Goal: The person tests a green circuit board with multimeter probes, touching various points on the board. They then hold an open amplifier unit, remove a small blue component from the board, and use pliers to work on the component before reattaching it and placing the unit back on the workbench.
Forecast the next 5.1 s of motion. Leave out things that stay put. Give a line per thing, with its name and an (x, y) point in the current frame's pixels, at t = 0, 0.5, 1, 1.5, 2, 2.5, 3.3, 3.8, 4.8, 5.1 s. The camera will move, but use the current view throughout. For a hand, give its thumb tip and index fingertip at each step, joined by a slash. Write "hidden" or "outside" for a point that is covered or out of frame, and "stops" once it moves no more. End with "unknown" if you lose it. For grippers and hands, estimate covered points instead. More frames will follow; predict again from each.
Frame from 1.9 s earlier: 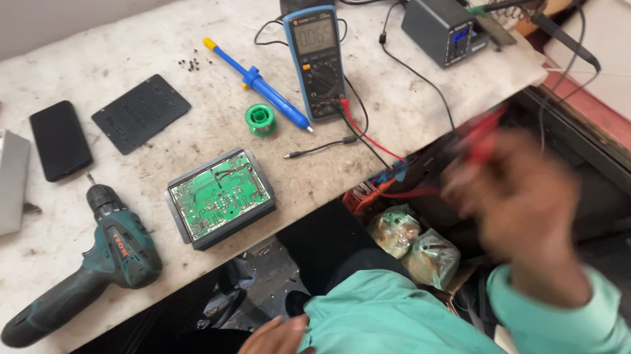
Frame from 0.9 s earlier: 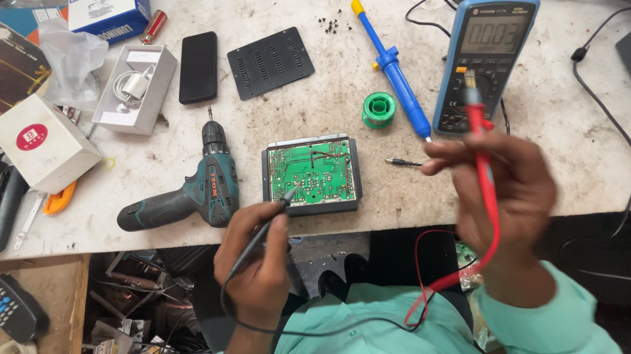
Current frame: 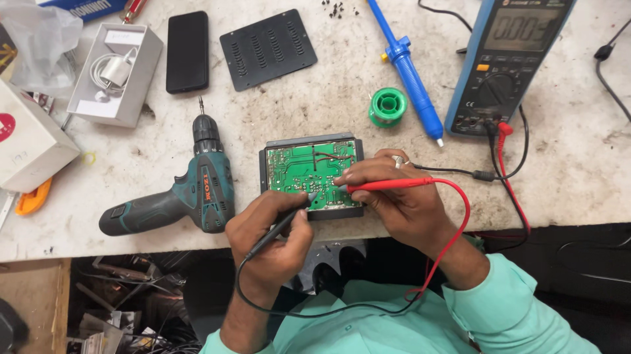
red multimeter probe: (386, 185) (380, 185) (388, 186) (392, 186) (395, 184) (398, 184) stops
black multimeter probe: (279, 228) (278, 224) (289, 216) (294, 216) (295, 215) (299, 220) (294, 214) stops
left hand: (299, 212)/(300, 199) (300, 207)/(301, 194) (311, 201)/(311, 191) (317, 202)/(316, 189) (317, 202)/(317, 190) (322, 206)/(323, 195) (315, 200)/(314, 191) stops
right hand: (352, 199)/(349, 185) (346, 193)/(344, 180) (356, 195)/(353, 183) (359, 194)/(358, 182) (363, 192)/(362, 180) (366, 194)/(362, 178) (366, 191)/(363, 176) (364, 192)/(361, 176) (371, 187)/(365, 173) (369, 187)/(363, 174)

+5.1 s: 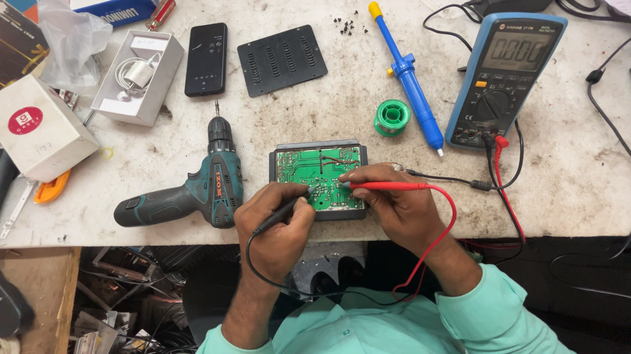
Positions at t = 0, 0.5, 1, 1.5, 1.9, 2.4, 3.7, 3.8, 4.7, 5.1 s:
red multimeter probe: (386, 186) (383, 188) (384, 188) (384, 188) (385, 187) (387, 187) (390, 186) (390, 185) (403, 169) (396, 171)
left hand: (301, 200)/(301, 189) (299, 200)/(299, 188) (291, 198)/(293, 193) (294, 197)/(295, 194) (292, 198)/(294, 193) (295, 198)/(296, 195) (293, 199)/(295, 196) (293, 199)/(295, 196) (292, 200)/(290, 198) (292, 200)/(289, 198)
right hand: (357, 192)/(352, 178) (353, 193)/(348, 181) (354, 192)/(352, 180) (354, 192)/(351, 181) (354, 193)/(352, 180) (356, 192)/(353, 181) (362, 200)/(357, 190) (362, 199)/(358, 191) (372, 173)/(367, 166) (367, 175)/(363, 168)

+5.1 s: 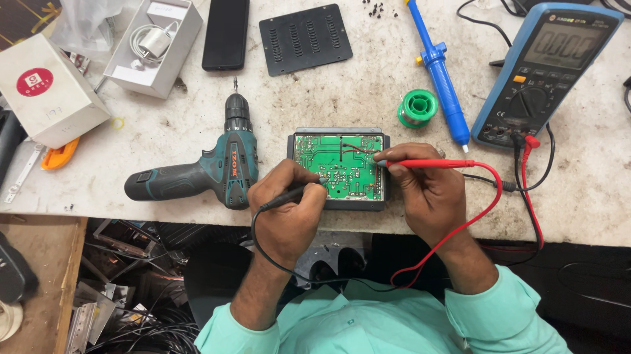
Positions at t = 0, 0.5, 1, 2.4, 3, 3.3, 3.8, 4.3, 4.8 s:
red multimeter probe: (425, 163) (417, 166) (419, 164) (403, 164) (402, 165) (402, 165) (405, 162) (399, 158) (399, 156)
black multimeter probe: (291, 196) (290, 195) (291, 195) (291, 195) (292, 195) (293, 196) (283, 181) (266, 197) (267, 205)
left hand: (312, 185)/(309, 184) (311, 185)/(310, 184) (312, 185)/(311, 184) (313, 184)/(311, 183) (314, 185)/(314, 182) (314, 186)/(314, 182) (305, 163)/(301, 153) (281, 185)/(280, 166) (284, 188)/(277, 170)
right hand: (393, 165)/(390, 158) (383, 169)/(382, 159) (384, 166)/(384, 159) (369, 172)/(367, 162) (369, 173)/(366, 163) (368, 174)/(366, 162) (372, 170)/(370, 158) (366, 166)/(362, 157) (364, 162)/(362, 151)

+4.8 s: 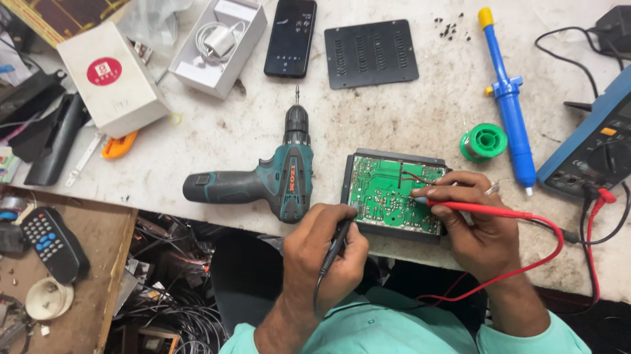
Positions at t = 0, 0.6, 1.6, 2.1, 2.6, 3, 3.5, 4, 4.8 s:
red multimeter probe: (472, 207) (484, 207) (486, 212) (507, 200) (495, 192) stops
black multimeter probe: (336, 244) (346, 237) (360, 234) (358, 241) (357, 243) (357, 240) (354, 240) (354, 239) (359, 232)
left hand: (353, 227)/(350, 210) (366, 216)/(364, 204) (377, 220)/(373, 208) (376, 225)/(370, 213) (376, 228)/(371, 214) (377, 225)/(372, 211) (374, 224)/(369, 211) (372, 224)/(367, 212) (380, 218)/(375, 203)
right hand: (431, 206)/(433, 196) (442, 206)/(439, 196) (444, 215)/(443, 201) (473, 195)/(475, 180) (461, 188)/(459, 174) stops

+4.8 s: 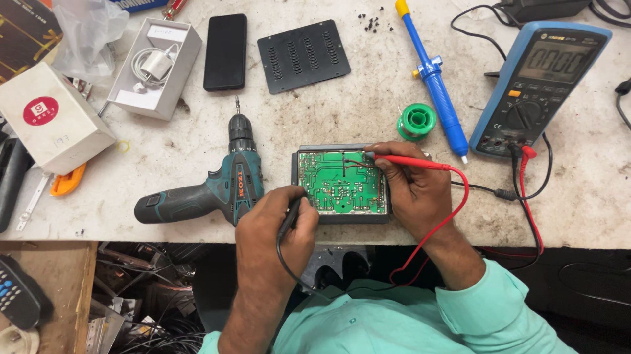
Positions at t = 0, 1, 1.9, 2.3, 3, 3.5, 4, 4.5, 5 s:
black multimeter probe: (290, 218) (294, 200) (293, 229) (281, 202) (286, 191) (286, 195) (282, 196) (279, 199) (280, 226)
left hand: (307, 202)/(301, 189) (309, 193)/(303, 188) (307, 209)/(302, 197) (300, 185)/(298, 170) (305, 180)/(290, 174) (298, 182)/(292, 181) (300, 181)/(289, 183) (299, 191)/(284, 173) (317, 208)/(318, 201)

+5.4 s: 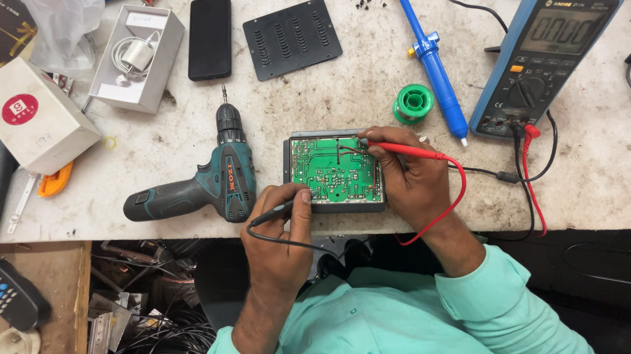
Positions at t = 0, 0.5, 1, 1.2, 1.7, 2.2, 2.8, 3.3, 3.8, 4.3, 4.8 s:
black multimeter probe: (275, 212) (282, 209) (291, 194) (294, 192) (271, 171) (278, 171) (279, 151) (271, 165) (265, 160) (269, 156) (255, 172)
left hand: (305, 193)/(305, 191) (310, 192)/(308, 188) (316, 184)/(311, 185) (319, 186)/(312, 186) (282, 161)/(280, 156) (281, 172)/(282, 158) (274, 155)/(289, 140) (295, 172)/(282, 158) (271, 167)/(278, 145) (279, 165)/(276, 156) (277, 164)/(271, 132)

